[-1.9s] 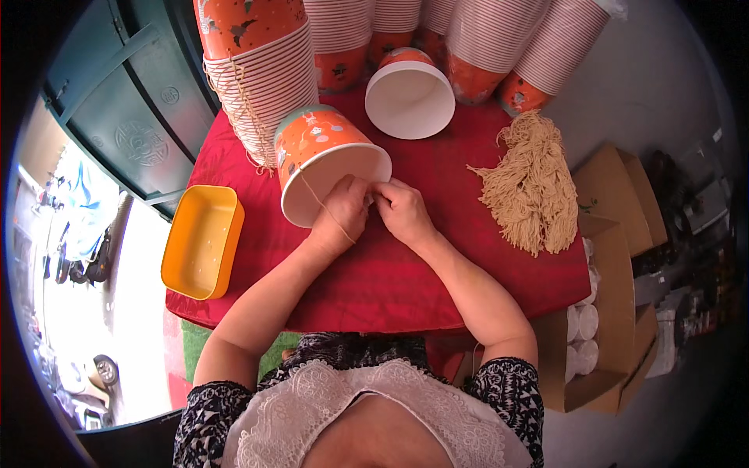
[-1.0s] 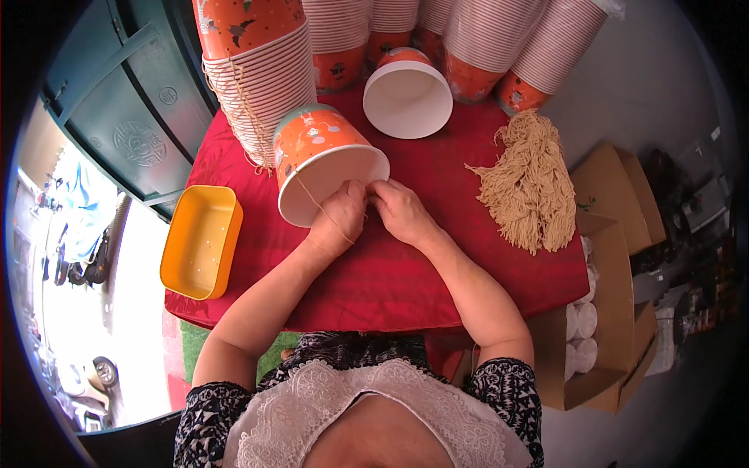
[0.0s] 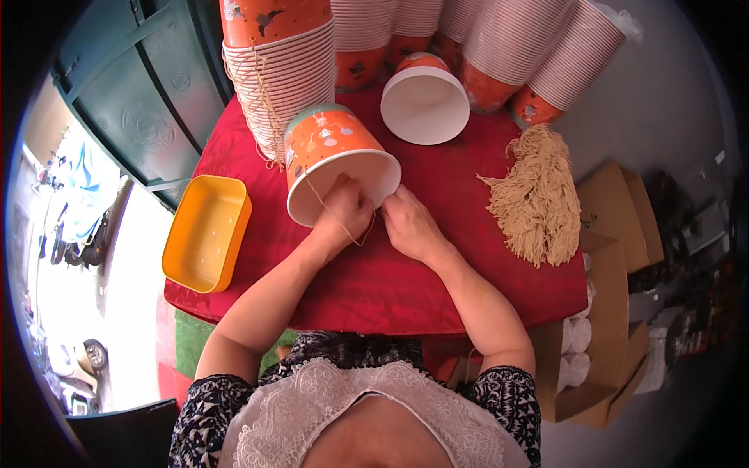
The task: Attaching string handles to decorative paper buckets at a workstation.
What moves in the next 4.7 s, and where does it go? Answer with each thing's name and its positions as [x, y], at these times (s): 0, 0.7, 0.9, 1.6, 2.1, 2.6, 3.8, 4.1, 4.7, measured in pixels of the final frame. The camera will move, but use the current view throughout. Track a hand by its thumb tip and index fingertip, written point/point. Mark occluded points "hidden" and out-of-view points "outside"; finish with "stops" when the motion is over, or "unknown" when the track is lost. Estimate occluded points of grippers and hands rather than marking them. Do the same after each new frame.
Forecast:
left hand: [362, 198]/[360, 195] [376, 201]/[374, 200] [375, 210]/[374, 206] [374, 211]/[374, 205] [371, 211]/[371, 206] [371, 205]/[368, 204] [359, 198]/[368, 194] [362, 207]/[360, 201] [363, 209]/[360, 208]

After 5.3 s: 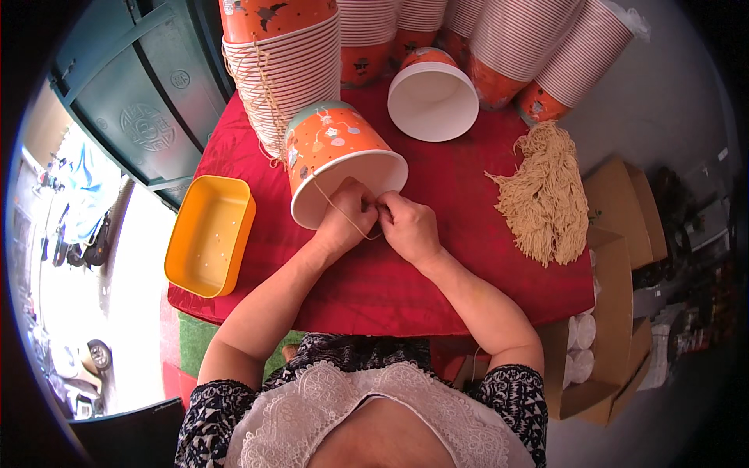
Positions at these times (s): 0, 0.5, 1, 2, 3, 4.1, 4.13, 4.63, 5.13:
orange Halloween paper bucket: [343, 161] [343, 161] [346, 160] [342, 160] [342, 162] [405, 125] [409, 121] [381, 65] [397, 62]
tan twine string: [356, 227] [356, 228] [355, 229] [356, 227] [355, 228] [396, 214] [397, 207] [386, 185] [392, 170]
left hand: [370, 207]/[367, 207] [370, 204]/[367, 202] [367, 213]/[370, 207] [367, 206]/[363, 207] [372, 205]/[364, 206] [371, 234]/[389, 218] [360, 229]/[377, 218] [326, 37]/[354, 47] [339, 40]/[371, 46]
right hand: [381, 208]/[384, 203] [385, 205]/[383, 200] [385, 205]/[381, 204] [397, 215]/[390, 209] [395, 220]/[391, 219] [451, 165]/[444, 177] [454, 163]/[447, 175] [472, 82]/[468, 77] [405, 127]/[386, 114]

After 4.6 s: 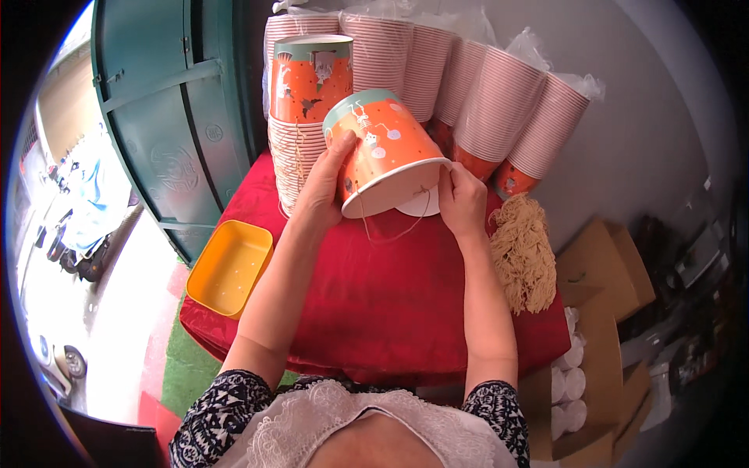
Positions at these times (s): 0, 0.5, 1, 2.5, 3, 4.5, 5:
orange Halloween paper bucket: [383, 153] [394, 152] [400, 154] [375, 135] [398, 148] [373, 139] [371, 141]
tan twine string: [382, 241] [387, 224] hidden [382, 243] [399, 261] [377, 245] [381, 245]
left hand: [349, 130]/[365, 137] [357, 133]/[377, 138] [367, 137]/[381, 140] [319, 127]/[342, 118] [356, 148]/[358, 129] [311, 123]/[338, 114] unknown
right hand: [446, 166]/[443, 162] [396, 195]/[385, 187] [380, 205]/[378, 208] [454, 166]/[449, 163] [444, 168]/[444, 169] [438, 179]/[430, 175] [430, 168]/[430, 167]

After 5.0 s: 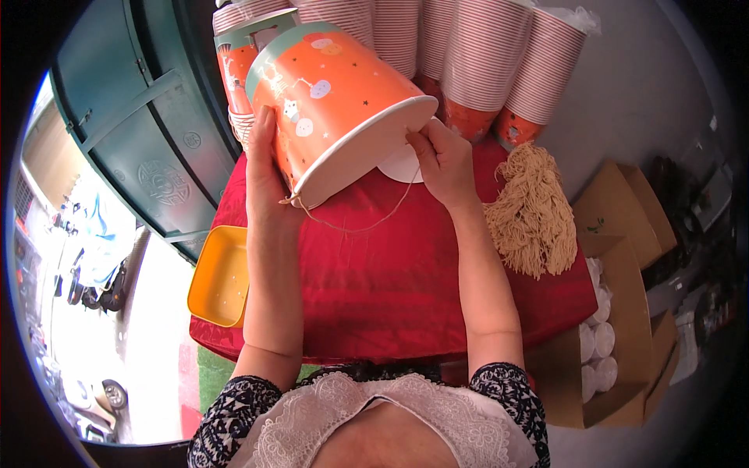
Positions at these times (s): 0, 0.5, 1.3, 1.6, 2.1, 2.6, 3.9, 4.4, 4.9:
orange Halloween paper bucket: [337, 113] [329, 112] [336, 119] [292, 122] [147, 77] [201, 31] [254, 38] [259, 52] [259, 58]
tan twine string: [370, 227] [364, 213] [376, 224] [344, 218] [171, 146] hidden [245, 89] [253, 103] [254, 109]
right hand: [411, 130]/[411, 129] [412, 156]/[417, 143] [427, 128]/[415, 172] [417, 129]/[385, 174] [430, 151]/[403, 182] [430, 189]/[415, 206] [419, 207]/[413, 222] stops

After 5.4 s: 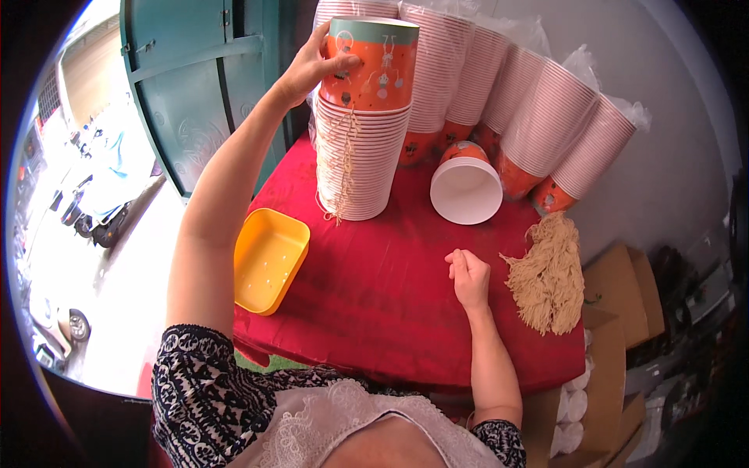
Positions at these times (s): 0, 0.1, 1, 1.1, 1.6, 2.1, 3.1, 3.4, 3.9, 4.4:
orange Halloween paper bucket: [466, 187] [466, 187] [466, 187] [466, 187] [466, 187] [467, 188] [463, 196] [463, 206] [424, 221] [420, 222]
left hand: [361, 63]/[349, 27] [361, 63]/[348, 26] [435, 35]/[406, 28] [437, 39]/[413, 28] [437, 17]/[412, 1] [464, 163]/[472, 158] [450, 172]/[458, 166] [440, 175]/[445, 162] [382, 193]/[382, 185] [354, 193]/[353, 189]
right hand: [457, 250]/[449, 261] [457, 251]/[449, 261] [447, 255]/[442, 266] [446, 256]/[442, 266] [439, 254]/[437, 266] [429, 255]/[432, 267] [427, 256]/[430, 268] [418, 267]/[421, 274] [409, 289]/[409, 288] [410, 285]/[410, 283]

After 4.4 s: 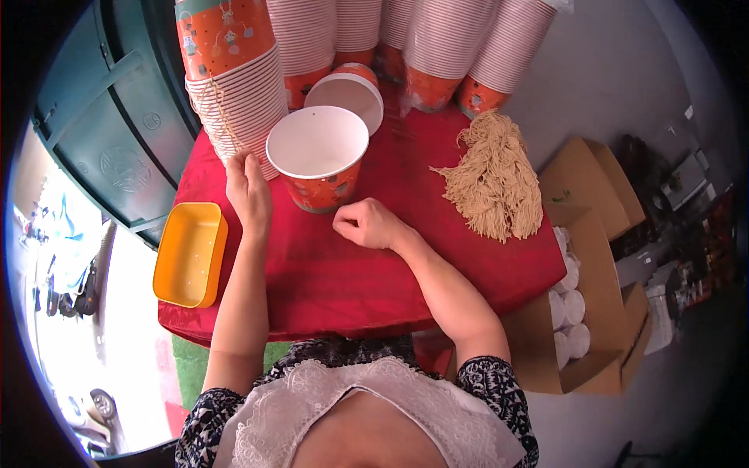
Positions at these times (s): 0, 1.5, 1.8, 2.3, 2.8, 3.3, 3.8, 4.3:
orange Halloween paper bucket: [318, 158] [318, 158] [318, 158] [320, 162] [313, 175] stops
tan twine string: hidden [445, 176] [408, 208] [422, 215] [419, 214] [416, 211] [413, 209] [412, 207]
left hand: [249, 154]/[250, 152] [268, 167]/[265, 149] [284, 170]/[287, 157] [307, 174]/[300, 172] [294, 165]/[289, 166] [326, 170]/[331, 170] [332, 185]/[341, 182] [338, 188]/[338, 186]
right hand: [339, 227]/[339, 225] [442, 176]/[444, 177] [358, 230]/[362, 234] [363, 215]/[365, 224] [359, 202]/[364, 211] [356, 194]/[361, 203] [352, 193]/[357, 201] [352, 190]/[356, 198]

